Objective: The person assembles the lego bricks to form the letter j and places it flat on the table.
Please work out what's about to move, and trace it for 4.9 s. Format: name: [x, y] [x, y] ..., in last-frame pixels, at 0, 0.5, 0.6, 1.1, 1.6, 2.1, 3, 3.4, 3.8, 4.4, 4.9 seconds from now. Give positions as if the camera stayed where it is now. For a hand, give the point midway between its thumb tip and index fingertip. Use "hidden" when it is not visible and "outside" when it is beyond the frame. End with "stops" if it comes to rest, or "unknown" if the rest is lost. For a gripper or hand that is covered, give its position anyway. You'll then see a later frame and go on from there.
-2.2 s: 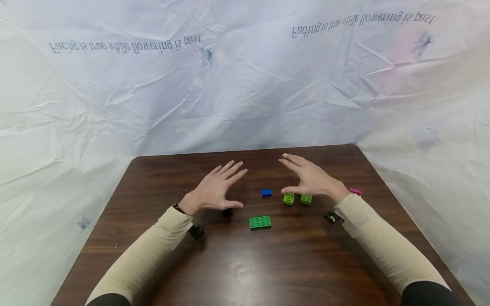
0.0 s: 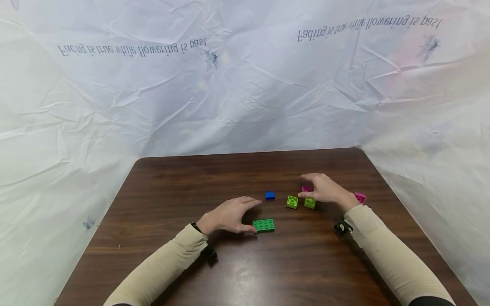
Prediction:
pink square lego brick: [307, 190] [307, 190] [307, 190] [307, 190] [307, 190] [308, 190] [307, 189] [307, 188] [304, 187] [297, 188] [291, 189]
left hand: [260, 218] [262, 221] [262, 222] [262, 225] stops
right hand: [303, 187] [304, 189] [303, 189] [302, 191] [303, 192] [306, 192] [306, 192] [305, 190] [303, 188] [296, 189] [290, 192]

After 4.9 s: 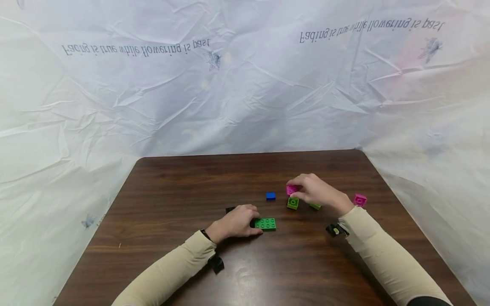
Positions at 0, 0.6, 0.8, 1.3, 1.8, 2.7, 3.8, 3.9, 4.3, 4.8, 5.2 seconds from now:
pink square lego brick: [292, 190] [287, 197] [286, 199] [283, 204] [279, 211] [279, 220] stops
right hand: [291, 193] [285, 200] [284, 203] [281, 206] [277, 214] [278, 224] stops

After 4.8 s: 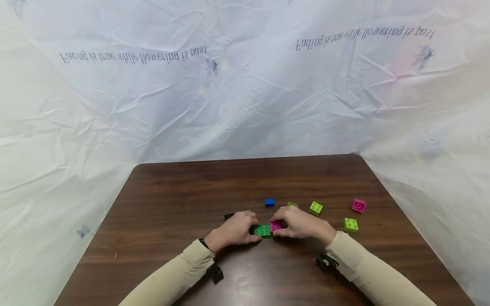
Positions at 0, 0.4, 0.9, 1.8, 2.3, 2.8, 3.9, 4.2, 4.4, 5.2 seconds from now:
left hand: [262, 236] [262, 235] [262, 235] [263, 236] [263, 236] [259, 228] [241, 213] [236, 213] [234, 214] [231, 216]

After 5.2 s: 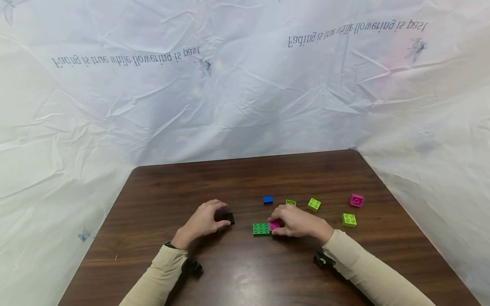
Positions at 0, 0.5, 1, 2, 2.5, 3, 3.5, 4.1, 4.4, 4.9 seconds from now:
black lego brick: [226, 218] [226, 218] [226, 218] [226, 218] [225, 218] [228, 216] [231, 216] [236, 218] [238, 218] [242, 222]
left hand: [229, 216] [230, 218] [232, 220] [232, 221] [232, 220] [234, 218] [239, 217] [243, 219] [246, 220] [251, 224]

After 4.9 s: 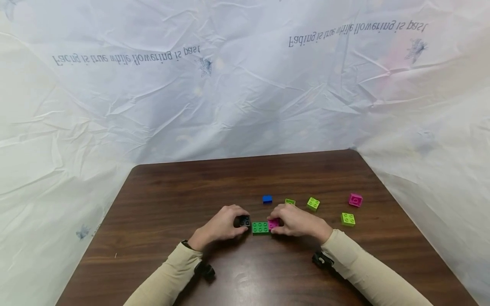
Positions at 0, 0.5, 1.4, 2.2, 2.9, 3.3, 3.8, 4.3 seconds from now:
right hand: [271, 228] [271, 228] [271, 228] [271, 228] [271, 229] [271, 228] [270, 227] [276, 215]

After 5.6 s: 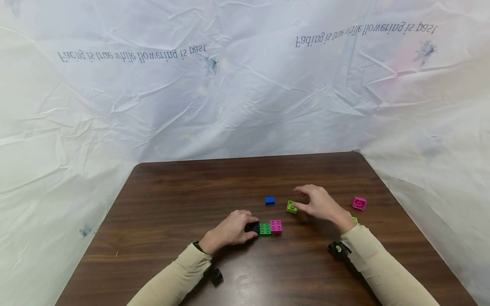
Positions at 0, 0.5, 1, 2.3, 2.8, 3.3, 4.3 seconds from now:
right hand: [296, 200] [300, 197] [307, 198] [314, 204] [316, 206] [315, 206] [309, 201]

